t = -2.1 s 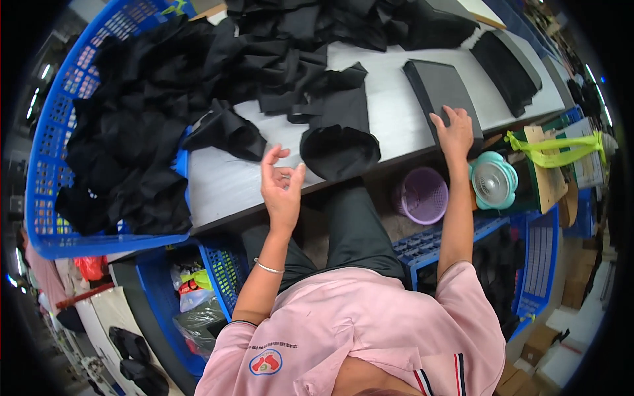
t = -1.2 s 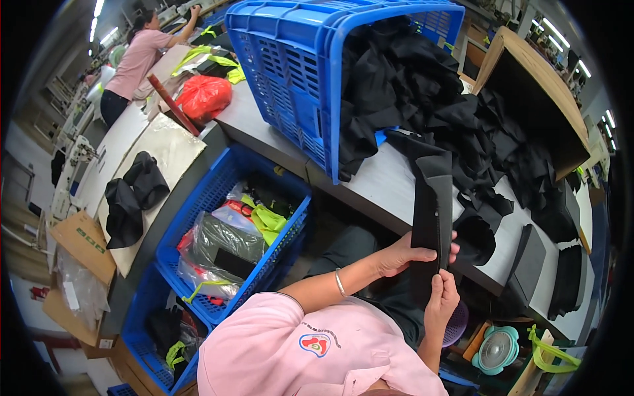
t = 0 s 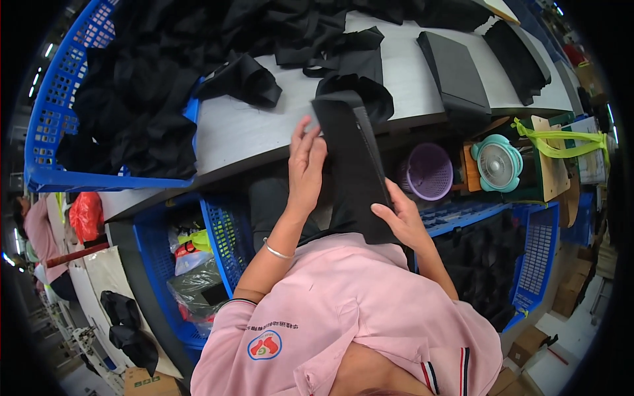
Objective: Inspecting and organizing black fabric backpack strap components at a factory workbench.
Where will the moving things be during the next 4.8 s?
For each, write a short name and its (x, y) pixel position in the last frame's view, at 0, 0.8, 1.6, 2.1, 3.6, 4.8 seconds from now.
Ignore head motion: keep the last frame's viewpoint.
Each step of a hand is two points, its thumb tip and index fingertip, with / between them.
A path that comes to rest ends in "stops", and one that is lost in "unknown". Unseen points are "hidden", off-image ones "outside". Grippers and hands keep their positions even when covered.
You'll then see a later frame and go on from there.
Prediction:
black fabric sleeve with loop: (355, 71) (365, 90) (364, 107) (360, 120) (377, 102) (357, 93)
dark foam insert panel: (355, 166) hidden hidden (347, 185) hidden hidden
left hand: (322, 141)/(322, 127) (364, 152)/(384, 145) (344, 166)/(341, 126) (339, 157)/(348, 125) (333, 168)/(334, 123) (348, 152)/(358, 156)
right hand: (374, 206)/(376, 176) (368, 157)/(370, 146) (385, 114)/(370, 103) (368, 148)/(354, 134) (371, 138)/(370, 118) (331, 135)/(337, 124)

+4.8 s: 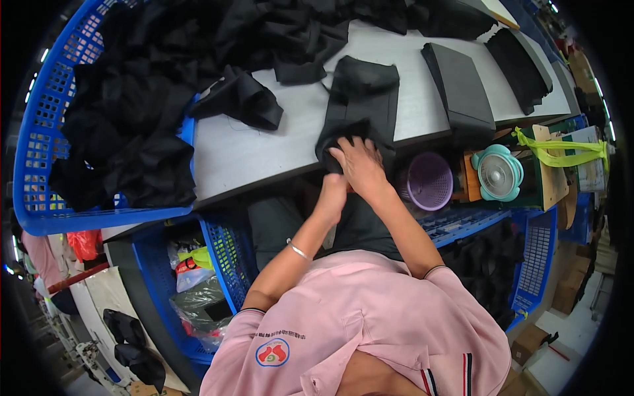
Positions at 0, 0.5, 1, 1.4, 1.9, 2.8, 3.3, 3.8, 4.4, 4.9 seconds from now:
black fabric sleeve with loop: (361, 111) (365, 123) (336, 174) (341, 189) (343, 186) (321, 180) (451, 217) hidden hidden hidden
left hand: (352, 172)/(361, 176) (337, 194)/(334, 191) (327, 185)/(318, 169) (321, 198)/(324, 184) (325, 182)/(333, 177) (301, 172)/(317, 173) (392, 225)/(392, 189) (450, 376)/(468, 376) outside (214, 305)/(197, 321)
right hand: (335, 155)/(340, 143) (343, 174)/(349, 173) (395, 187)/(391, 182) (360, 190)/(349, 187) (361, 185)/(361, 186) (430, 207)/(433, 198) (459, 236)/(467, 226) (452, 336)/(460, 338) (396, 182)/(394, 173) (277, 95)/(262, 88)

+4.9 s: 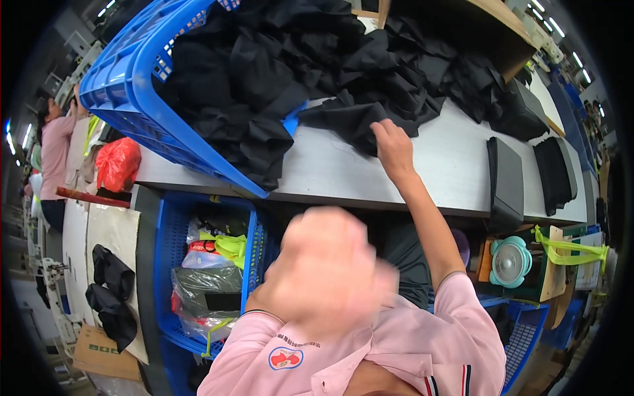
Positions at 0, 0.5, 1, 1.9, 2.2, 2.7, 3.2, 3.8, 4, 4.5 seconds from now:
black fabric sleeve with loop: (355, 121) (350, 131) (372, 146) (431, 208) (425, 211) (381, 194) (396, 211) (383, 238) (376, 246) (391, 270)
left hand: (367, 273)/(353, 283) (358, 168)/(337, 145) (374, 186)/(380, 175) (428, 247)/(427, 248) (424, 212)/(424, 209) (370, 149)/(365, 151) (387, 180)/(389, 179) (400, 213)/(403, 210) (383, 196)/(390, 202) (378, 241)/(390, 241)
right hand: (381, 135)/(373, 124) (372, 140)/(369, 136) (372, 201)/(370, 190) (427, 176)/(424, 169) (415, 188)/(410, 191) (375, 216)/(372, 202) (409, 222)/(440, 202) (396, 219)/(395, 208) (398, 218)/(391, 217) (348, 218)/(346, 217)

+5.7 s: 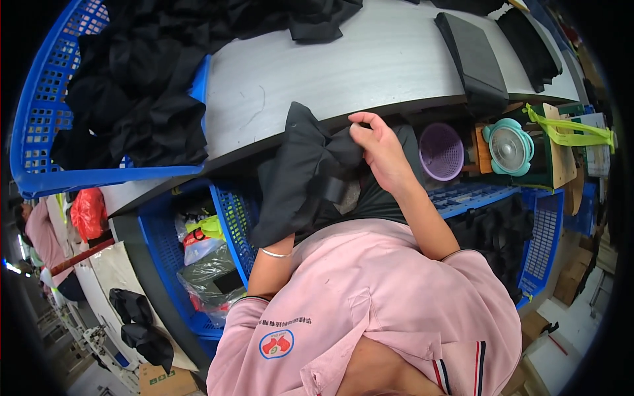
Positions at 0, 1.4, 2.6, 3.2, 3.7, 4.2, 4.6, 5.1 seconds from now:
black fabric sleeve with loop: (299, 176) (305, 182) (307, 94) (319, 73) (318, 67) (326, 69) (327, 64) (334, 67)
left hand: (294, 168)/(298, 140) (304, 174)/(309, 151) (312, 128)/(313, 115) (291, 98)/(298, 88) (314, 91)/(309, 81) (307, 105)/(291, 92) (293, 106)/(270, 78) (331, 77)/(336, 72)
right hand: (352, 129)/(349, 120) (340, 157)/(335, 133) (331, 133)/(326, 117) (338, 100)/(338, 89) (334, 104)/(334, 94) (364, 94)/(365, 86) (373, 95)/(379, 79) (378, 96)/(389, 105)

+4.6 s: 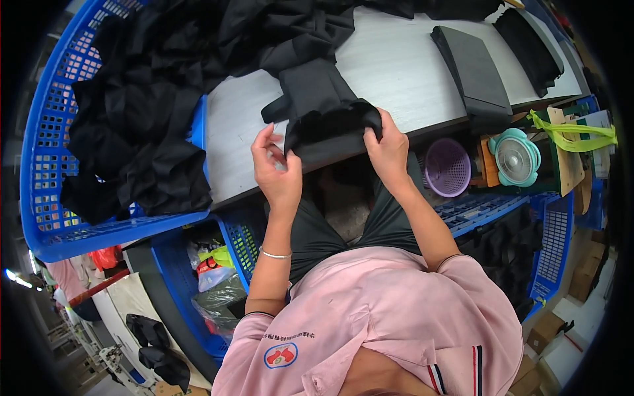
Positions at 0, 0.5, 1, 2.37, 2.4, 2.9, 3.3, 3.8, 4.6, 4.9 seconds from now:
black fabric sleeve with loop: (320, 104) (329, 103) (315, 96) (315, 96) (315, 96) (335, 104) (367, 123) (396, 133) (390, 139) (392, 140)
dark foam insert panel: (474, 73) (474, 73) (478, 69) (365, 185) (361, 187) (362, 201) (363, 211) (386, 236) hidden hidden
left hand: (291, 149)/(264, 124) (328, 111)/(332, 105) (332, 129)/(324, 96) (322, 173)/(316, 159) (308, 168)/(303, 158) (345, 177)/(372, 148) (339, 206)/(317, 176) (372, 197)/(361, 166) (367, 208)/(382, 177) (371, 205)/(383, 178)
right hand: (371, 127)/(376, 109) (376, 127)/(388, 136) (466, 79)/(472, 78) (390, 215)/(386, 183) (389, 215)/(384, 185) (366, 180)/(365, 162) (368, 166)/(373, 144) (409, 174)/(403, 150) (408, 164)/(390, 146) (410, 161)/(394, 141)

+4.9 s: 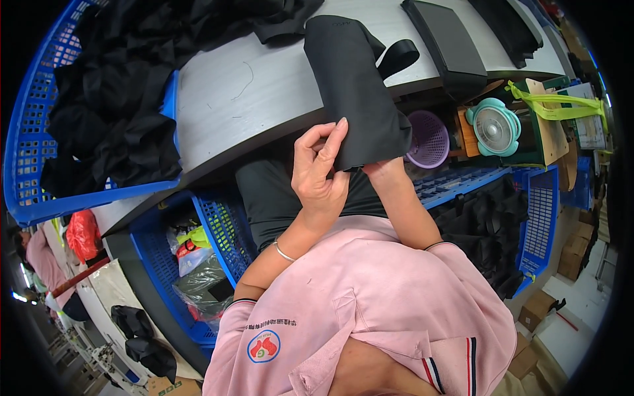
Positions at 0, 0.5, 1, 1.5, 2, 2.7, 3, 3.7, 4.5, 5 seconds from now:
black fabric sleeve with loop: (357, 94) (356, 85) (336, 84) (349, 64) (354, 72) (334, 64) (338, 69) (306, 138) (329, 167) (333, 157)
left hand: (338, 159)/(346, 123) (328, 160)/(331, 122) (288, 139)/(291, 128) (331, 139)/(339, 138) (320, 125)/(295, 110) (361, 104)/(374, 91) (344, 122)/(346, 116) (279, 149)/(277, 137) (290, 159)/(301, 141) (313, 151)/(288, 127)
right hand: (377, 113)/(360, 97) (367, 102)/(357, 82) (326, 129)/(318, 118) (325, 125)/(326, 119) (324, 114)/(331, 110) (328, 119)/(329, 112) (333, 127)/(330, 119) (376, 153)/(373, 139) (363, 164)/(356, 166) (352, 150)/(355, 148)

